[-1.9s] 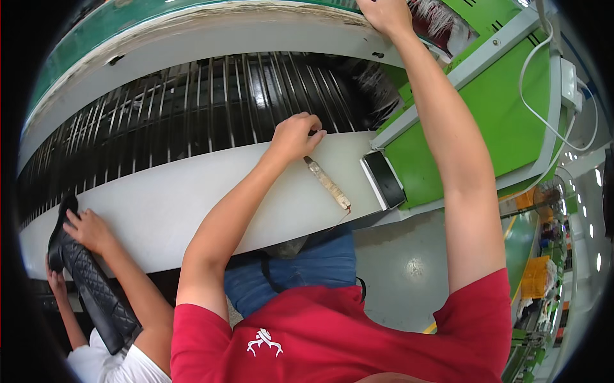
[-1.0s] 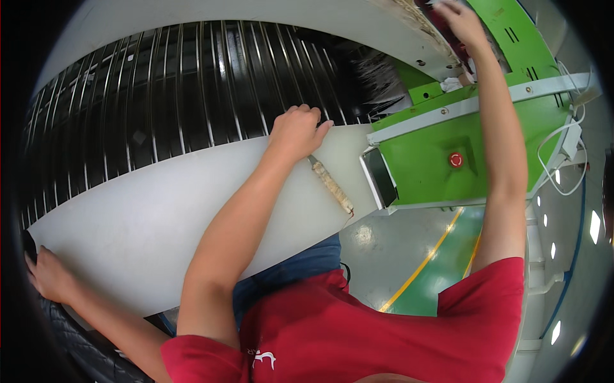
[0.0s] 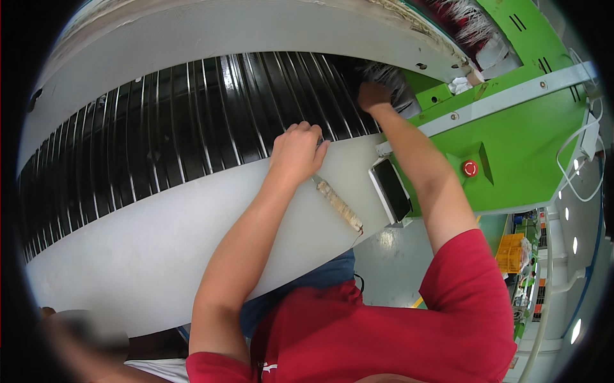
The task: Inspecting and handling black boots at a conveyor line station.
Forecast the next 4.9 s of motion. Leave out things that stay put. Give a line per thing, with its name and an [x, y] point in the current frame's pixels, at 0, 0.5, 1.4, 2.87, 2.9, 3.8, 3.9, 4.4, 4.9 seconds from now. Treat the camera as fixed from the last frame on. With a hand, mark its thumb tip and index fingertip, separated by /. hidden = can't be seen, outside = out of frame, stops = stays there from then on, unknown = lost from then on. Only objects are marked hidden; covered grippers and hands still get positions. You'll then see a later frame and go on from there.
black quilted boot with buckles: [353, 79] [327, 94] [346, 226] [405, 379] [401, 380] [310, 245] [303, 246] [302, 169] [315, 200]
left hand: [322, 143]/[314, 141] [313, 131]/[285, 85] [299, 259]/[252, 181] outside outside unknown
right hand: [361, 95]/[364, 93] [347, 78]/[352, 69] [398, 183]/[340, 129] [464, 299]/[491, 211] [464, 298]/[491, 211] [444, 184]/[421, 101] [441, 186]/[413, 99] [374, 194]/[353, 165] [281, 252]/[279, 219]

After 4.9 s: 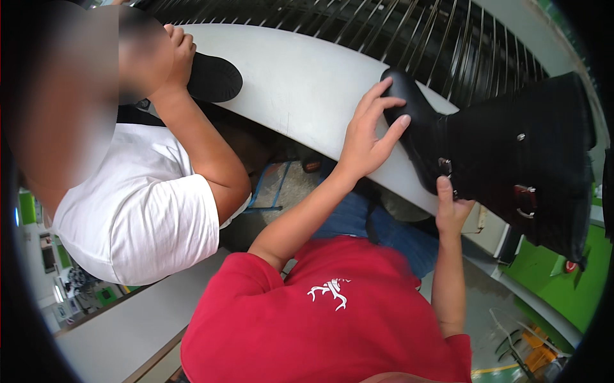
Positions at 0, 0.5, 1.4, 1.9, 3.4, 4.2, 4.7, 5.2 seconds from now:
black quilted boot with buckles: [494, 158] [464, 147] [471, 145] [497, 154] [451, 189] [496, 172] stops
left hand: [405, 121]/[401, 104] [408, 128]/[404, 101] [407, 124]/[395, 86] [390, 98]/[385, 76] [436, 30]/[433, 20] [438, 83]/[431, 65] [451, 161]/[434, 72] [432, 132]/[426, 77]
right hand: [437, 177]/[453, 158] [452, 179]/[461, 160] [454, 170]/[461, 157] [469, 176]/[474, 163] [395, 184]/[411, 152] [448, 181]/[454, 168] [459, 182]/[463, 170] [454, 179]/[457, 169]

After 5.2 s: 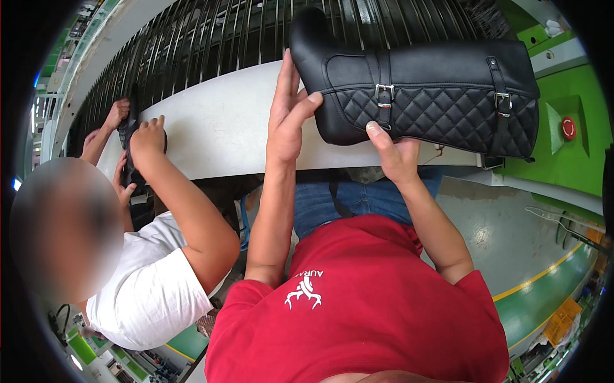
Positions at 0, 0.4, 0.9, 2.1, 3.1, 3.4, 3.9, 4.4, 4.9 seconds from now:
black quilted boot with buckles: [413, 93] [425, 95] [432, 73] [342, 41] [415, 59] [399, 55] [378, 49] [253, 109] [262, 98]
left hand: [318, 98]/[288, 54] [335, 99]/[295, 57] [336, 104]/[316, 70] [338, 120]/[308, 85] [361, 113]/[323, 72] [357, 106]/[324, 69] [367, 130]/[326, 89] [338, 134]/[326, 124] [333, 123]/[321, 110]
right hand: [369, 125]/[369, 112] [369, 132]/[369, 113] [363, 132]/[372, 105] [352, 52]/[342, 49] [414, 52]/[404, 53] [409, 50]/[401, 53] [353, 44]/[348, 49] [337, 34]/[337, 43] [342, 31]/[339, 40]

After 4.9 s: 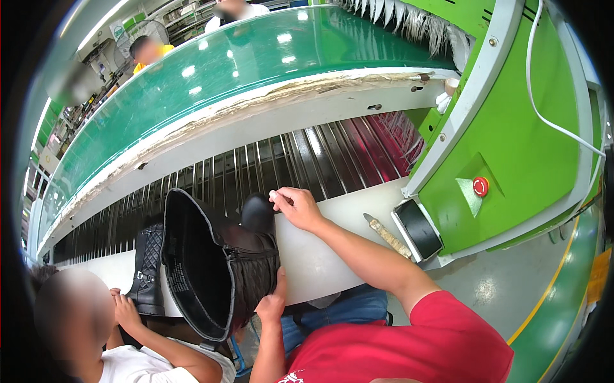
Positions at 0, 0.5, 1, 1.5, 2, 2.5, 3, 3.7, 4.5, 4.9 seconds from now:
black quilted boot with buckles: [223, 260] [226, 262] [228, 253] [231, 248] [226, 240] [223, 242] [228, 248] [193, 264] [181, 273] [172, 278]
left hand: [281, 273]/[269, 264] [285, 271]/[273, 263] [286, 270]/[273, 260] [287, 268]/[274, 259] [283, 267]/[271, 254] [281, 265]/[270, 255] [285, 268]/[272, 258] [251, 266]/[241, 260] [236, 278]/[213, 274] [292, 330]/[271, 326]
right hand: [272, 194]/[274, 199] [273, 196]/[275, 201] [273, 196]/[275, 200] [274, 199]/[275, 200] [220, 54]/[236, 35] [245, 108]/[231, 97] [275, 199]/[270, 196] [279, 198]/[274, 196] [281, 200]/[276, 198] [280, 194]/[275, 190]

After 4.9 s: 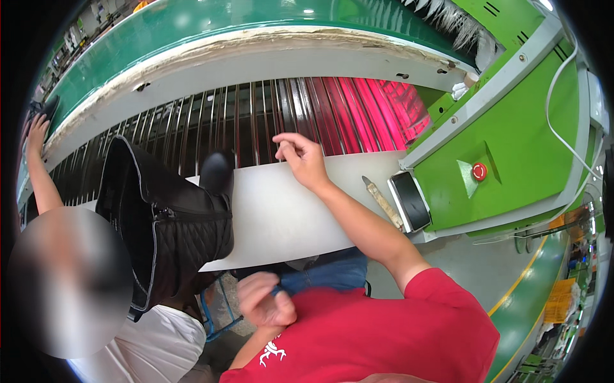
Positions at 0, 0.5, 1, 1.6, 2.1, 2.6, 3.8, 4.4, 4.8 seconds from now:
black quilted boot with buckles: [168, 222] [168, 222] [168, 222] [168, 222] [168, 222] [168, 222] [364, 167] [362, 173] [362, 173]
black rubber sole: hidden hidden hidden outside [341, 168] [244, 310] [269, 225] [258, 236] [260, 229]
left hand: [286, 290]/[264, 284] [301, 236]/[298, 233] [301, 230]/[298, 228] [300, 230]/[297, 227] [248, 198]/[269, 176] [209, 298]/[188, 288] [287, 243]/[282, 236] [226, 199]/[224, 193] [227, 195]/[228, 189]
right hand: [282, 143]/[276, 139] outside [444, 36]/[452, 38] outside [312, 118]/[306, 77] [247, 125]/[212, 130] [329, 127]/[309, 123] [475, 86]/[433, 47] unknown

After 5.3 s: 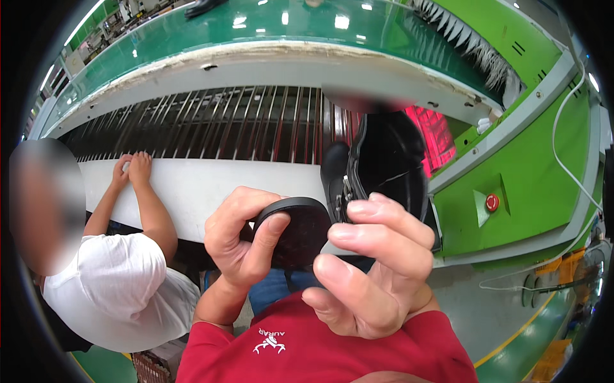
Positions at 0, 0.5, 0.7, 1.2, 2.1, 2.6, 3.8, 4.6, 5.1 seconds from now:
black quilted boot with buckles: [379, 172] [379, 172] [379, 172] [408, 186] [421, 222] [401, 245] [388, 219] [358, 248] [336, 270]
black rubber sole: [295, 233] [290, 271] [300, 282] [282, 202] [283, 199] [281, 201] [282, 196] [272, 198] [258, 185]
left hand: [284, 214]/[278, 203] [293, 257]/[286, 237] [308, 249]/[311, 232] [255, 146]/[260, 144] [244, 136]/[278, 144] [237, 139]/[273, 143] [277, 146]/[273, 129] [253, 155]/[271, 137] [283, 193]/[270, 149]
right hand: [301, 253]/[302, 249] [303, 261]/[316, 238] [342, 241]/[336, 232] [445, 212]/[429, 200] [374, 145]/[358, 152] [377, 152]/[365, 148] [381, 175]/[339, 186] [366, 204]/[316, 209] [339, 229]/[298, 214]

